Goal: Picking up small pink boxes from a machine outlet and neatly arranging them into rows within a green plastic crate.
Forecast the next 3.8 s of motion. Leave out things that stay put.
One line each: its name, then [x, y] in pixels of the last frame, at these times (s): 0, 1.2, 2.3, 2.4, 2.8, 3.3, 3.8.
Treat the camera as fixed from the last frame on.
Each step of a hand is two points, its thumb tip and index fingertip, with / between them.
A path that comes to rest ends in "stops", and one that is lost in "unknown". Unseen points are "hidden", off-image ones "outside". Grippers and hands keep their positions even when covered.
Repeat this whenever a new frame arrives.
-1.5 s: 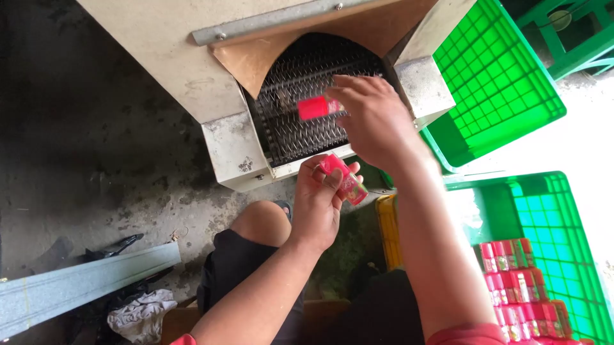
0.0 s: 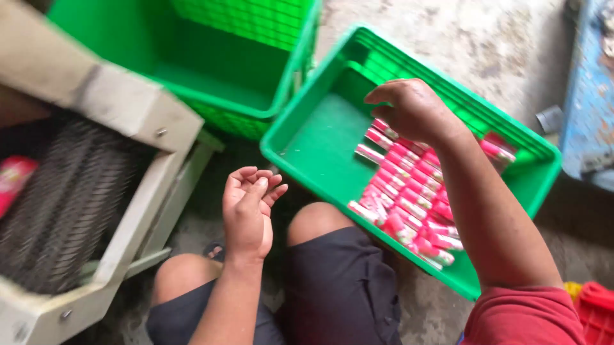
bunch of small pink boxes: [380, 142] [373, 130] [225, 187] [194, 217] [124, 294] [94, 295] [85, 301]
small pink box: hidden hidden [232, 150] [190, 174] [55, 208] outside outside
left hand: [262, 181]/[253, 171] [380, 130]/[377, 144] [203, 171]/[235, 146] [175, 207]/[204, 175] [104, 285]/[134, 229] [78, 291]/[100, 243] [69, 287]/[99, 243]
right hand: [374, 112]/[371, 102] [372, 141]/[376, 128] [254, 170]/[260, 150] [222, 193]/[225, 171] [98, 210]/[55, 192] [100, 265]/[77, 242] [85, 250]/[36, 215]

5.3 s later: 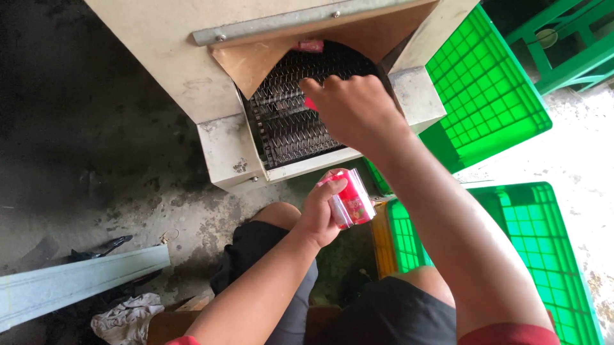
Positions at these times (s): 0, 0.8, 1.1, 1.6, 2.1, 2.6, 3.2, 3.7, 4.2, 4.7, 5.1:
small pink box: [313, 102] [306, 71] [306, 71] hidden hidden hidden hidden hidden hidden hidden hidden
small pink box: hidden [361, 161] [330, 106] [321, 92] [321, 92] hidden hidden hidden hidden hidden hidden
small pink box: hidden hidden hidden hidden [340, 119] [315, 91] [315, 91] hidden hidden hidden hidden
small pink box: hidden hidden hidden hidden [347, 193] [351, 182] [347, 171] [302, 104] hidden hidden hidden
bunch of small pink boxes: hidden hidden hidden hidden hidden hidden hidden hidden [477, 326] [430, 304] [423, 302]
left hand: [344, 177]/[346, 173] [345, 174]/[344, 167] [357, 186]/[356, 167] [352, 174]/[343, 160] [353, 174]/[344, 167] [354, 179]/[338, 154] [359, 175]/[339, 161] [358, 185]/[350, 176] [439, 228]/[437, 212] [431, 294]/[431, 278] [415, 302]/[412, 284]
right hand: [329, 109]/[312, 90] [358, 183]/[353, 146] [345, 118]/[325, 89] [355, 190]/[366, 156] [352, 136]/[348, 111] [363, 191]/[365, 159] [351, 190]/[352, 164] [317, 108]/[317, 97] [516, 313]/[514, 289] [423, 321]/[440, 310] [425, 321]/[430, 309]

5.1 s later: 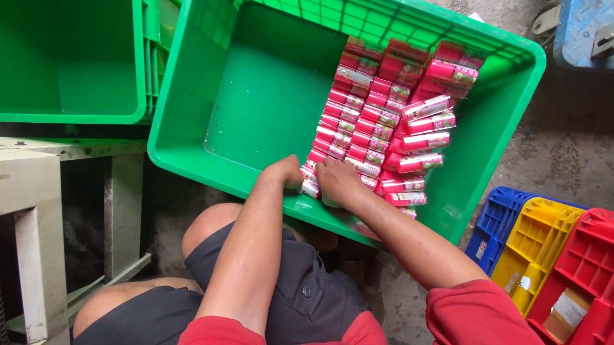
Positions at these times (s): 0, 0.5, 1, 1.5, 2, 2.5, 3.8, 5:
bunch of small pink boxes: [312, 174] [323, 167] [313, 165] [313, 164] [285, 147] [283, 127] outside outside
left hand: [301, 188]/[296, 170] [321, 174]/[300, 158] [309, 181]/[296, 174] [299, 168]/[294, 167] [287, 147]/[274, 156] [287, 115]/[289, 119] outside outside
right hand: [326, 187]/[322, 171] [336, 161]/[336, 153] [318, 159]/[316, 140] [308, 157]/[306, 133] [285, 143]/[290, 118] [261, 149]/[280, 108] outside outside

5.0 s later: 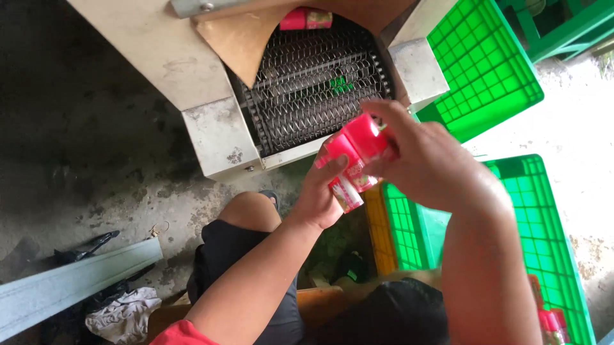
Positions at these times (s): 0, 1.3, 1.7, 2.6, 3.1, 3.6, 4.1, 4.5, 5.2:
small pink box: [370, 139] [299, 21] [299, 21] hidden hidden hidden hidden hidden hidden
small pink box: hidden [361, 106] [315, 76] [298, 30] hidden hidden hidden hidden hidden
small pink box: hidden hidden hidden [335, 80] [324, 62] [324, 62] hidden hidden hidden
small pink box: hidden hidden hidden hidden [361, 156] [320, 92] [321, 45] [321, 45] hidden
small pink box: hidden hidden hidden hidden [346, 179] [365, 179] [369, 164] [347, 95] [365, 62]
left hand: [345, 160]/[363, 138] [353, 162]/[353, 137] [348, 154]/[350, 136] [359, 156]/[346, 125] [364, 154]/[347, 135] [367, 175]/[352, 148] [375, 160]/[357, 150] [362, 160]/[350, 143] [433, 195]/[431, 178]
right hand: [367, 166]/[363, 108] [377, 104]/[347, 80] [347, 83]/[298, 55] [348, 98]/[324, 53] [360, 187]/[359, 133] [347, 98]/[333, 85] [365, 191]/[374, 150] [360, 112]/[358, 89] [536, 223]/[537, 211]

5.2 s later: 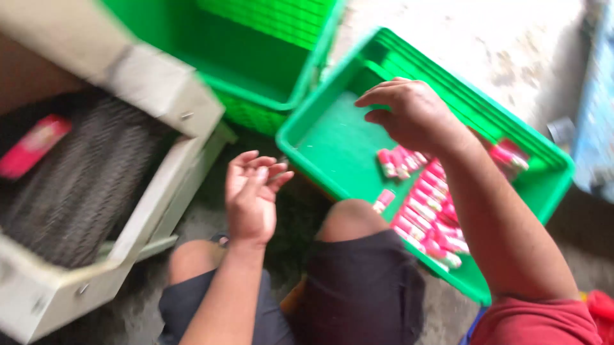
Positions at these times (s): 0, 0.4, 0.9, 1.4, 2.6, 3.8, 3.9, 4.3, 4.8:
bunch of small pink boxes: [401, 160] [401, 160] [401, 154] [399, 156] [208, 204] [189, 196] [195, 196] [192, 192] [174, 205]
small pink box: hidden hidden hidden hidden [65, 218] outside outside outside hidden
left hand: [263, 169]/[253, 155] [417, 149]/[392, 137] [411, 161]/[380, 159] [408, 154]/[401, 156] [188, 201]/[224, 163] [161, 189]/[181, 170] [171, 188]/[189, 171] [173, 188]/[183, 172] [156, 190]/[161, 173]
right hand: [366, 117]/[360, 104] [437, 155]/[443, 137] [413, 159]/[428, 136] [409, 155]/[409, 150] [203, 167]/[165, 126] [75, 192]/[43, 182] [81, 191]/[52, 191] [81, 176]/[38, 152] [161, 206]/[138, 161]

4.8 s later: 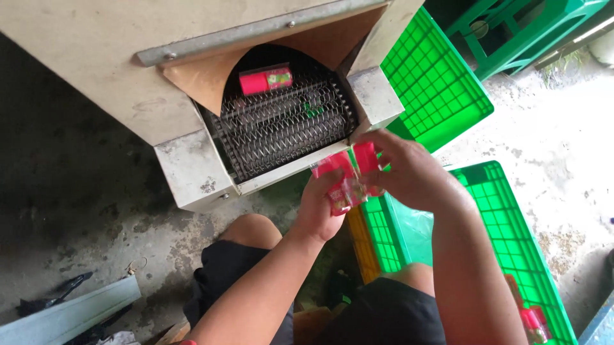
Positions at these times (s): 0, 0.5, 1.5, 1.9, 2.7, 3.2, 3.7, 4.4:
small pink box: [367, 165] [275, 120] [260, 58] hidden hidden hidden hidden hidden
small pink box: hidden hidden [290, 120] [279, 100] [279, 100] hidden hidden hidden
small pink box: hidden hidden hidden hidden [286, 121] [276, 92] [276, 92] hidden
small pink box: hidden hidden hidden hidden [353, 187] [356, 168] [328, 121] [333, 97]
left hand: [345, 166]/[344, 155] [353, 165]/[347, 158] [353, 166]/[348, 163] [347, 165]/[332, 145] [354, 176]/[351, 169] [352, 165]/[330, 142] [363, 171]/[343, 153] [381, 190]/[371, 177]
right hand: [354, 182]/[355, 140] [293, 131]/[279, 106] [306, 132]/[289, 100] [346, 138]/[343, 108] [304, 131]/[292, 113] [353, 198]/[359, 160] [346, 138]/[338, 119] [494, 160]/[485, 169]

